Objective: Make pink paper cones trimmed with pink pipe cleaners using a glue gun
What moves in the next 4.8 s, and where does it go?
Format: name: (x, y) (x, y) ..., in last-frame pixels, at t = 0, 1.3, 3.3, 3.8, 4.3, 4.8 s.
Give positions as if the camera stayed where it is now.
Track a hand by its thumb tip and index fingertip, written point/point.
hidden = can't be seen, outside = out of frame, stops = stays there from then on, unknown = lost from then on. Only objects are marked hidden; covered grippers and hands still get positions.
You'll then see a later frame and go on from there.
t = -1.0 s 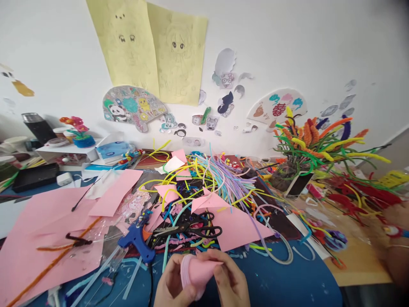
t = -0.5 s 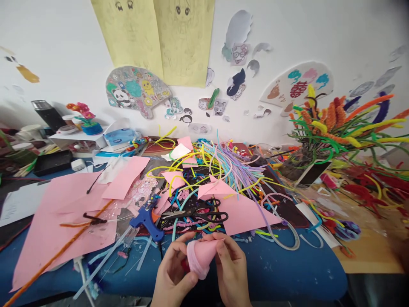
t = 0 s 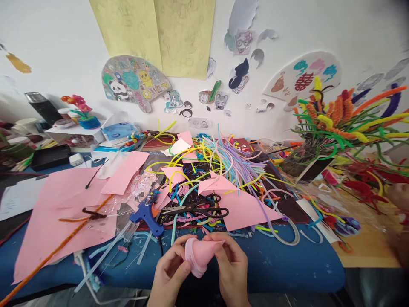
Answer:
pink paper cone with pipe cleaner trim: (201, 254) (188, 259) hidden hidden hidden (170, 266)
right hand: (214, 243)/(209, 240) (193, 279)/(194, 248) (216, 229)/(206, 230) (234, 161)/(226, 159) (212, 151)/(213, 147) (207, 201)/(198, 202)

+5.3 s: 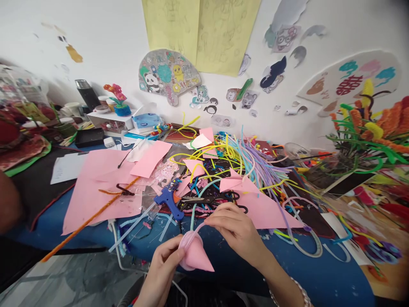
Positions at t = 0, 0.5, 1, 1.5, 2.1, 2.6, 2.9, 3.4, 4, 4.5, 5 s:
pink paper cone with pipe cleaner trim: (195, 254) (151, 239) (122, 236) (93, 233) (141, 227) (147, 239) (172, 233) (182, 238) (184, 231) (162, 249) (152, 265)
blue hot glue gun: (167, 198) (167, 198) (166, 195) (181, 193) (189, 236) (185, 251) (212, 244) (219, 234) (220, 232) (206, 251) (197, 256)
left hand: (184, 243)/(191, 236) (142, 228)/(149, 222) unknown
right hand: (213, 222)/(200, 224) (212, 223)/(205, 221) (168, 210)/(174, 199) (175, 198)/(164, 196) (183, 246)/(180, 261) (185, 258)/(179, 264) (181, 246)/(186, 254) (193, 235)/(200, 232) (202, 235)/(197, 237) (201, 269)/(192, 264) (195, 274)/(190, 269)

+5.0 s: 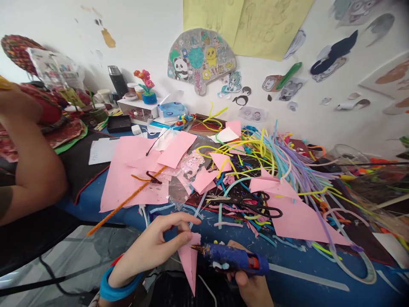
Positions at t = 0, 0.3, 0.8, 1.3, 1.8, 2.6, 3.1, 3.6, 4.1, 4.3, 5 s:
pink paper cone with pipe cleaner trim: (189, 259) (189, 257) (188, 254) (192, 252) (196, 250) (194, 253) (194, 253) (194, 253) (193, 247) (192, 243) (194, 229)
blue hot glue gun: (235, 258) (231, 257) (230, 256) (231, 254) (233, 255) (234, 256) (237, 256) (239, 256) (243, 256) (243, 256) (244, 251)
left hand: (192, 231)/(199, 224) (191, 230)/(199, 223) (190, 228)/(197, 223) (188, 228)/(195, 224) (187, 231)/(192, 229) (185, 235)/(184, 237) (183, 233)/(180, 236) (182, 231)/(179, 233) (181, 225)/(178, 226) (182, 223)/(178, 223) (187, 217)/(180, 217)
right hand: (236, 278)/(224, 269) (234, 275)/(227, 273) (233, 269)/(224, 267) (235, 268)/(223, 264) (236, 269)/(226, 267) (237, 269)/(227, 267) (238, 268)/(228, 269) (243, 268)/(226, 261) (245, 268)/(228, 263) (246, 264)/(229, 264) (244, 258)/(231, 258)

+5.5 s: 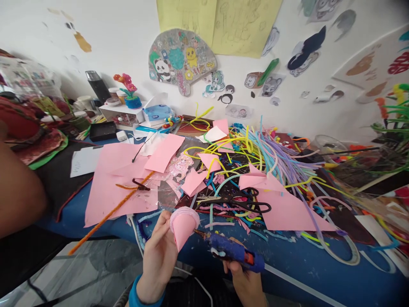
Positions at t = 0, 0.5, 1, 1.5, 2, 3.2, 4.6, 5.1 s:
pink paper cone with pipe cleaner trim: (183, 226) (184, 223) (184, 225) (184, 224) (183, 219) (183, 216) (178, 223) (156, 227)
blue hot glue gun: (233, 252) (229, 252) (233, 248) (234, 246) (230, 250) (225, 253) (230, 256) (168, 206)
left hand: (174, 220)/(168, 219) (173, 219)/(168, 219) (174, 222)/(169, 220) (175, 222)/(169, 219) (171, 217)/(168, 213) (172, 221)/(167, 215) (165, 221)/(162, 216) unknown
right hand: (232, 257)/(220, 258) (227, 258)/(219, 264) (230, 256)/(225, 268) (231, 256)/(221, 251) (228, 256)/(217, 257) (220, 264)/(212, 260) (228, 270)/(213, 260) (175, 210)/(176, 201)

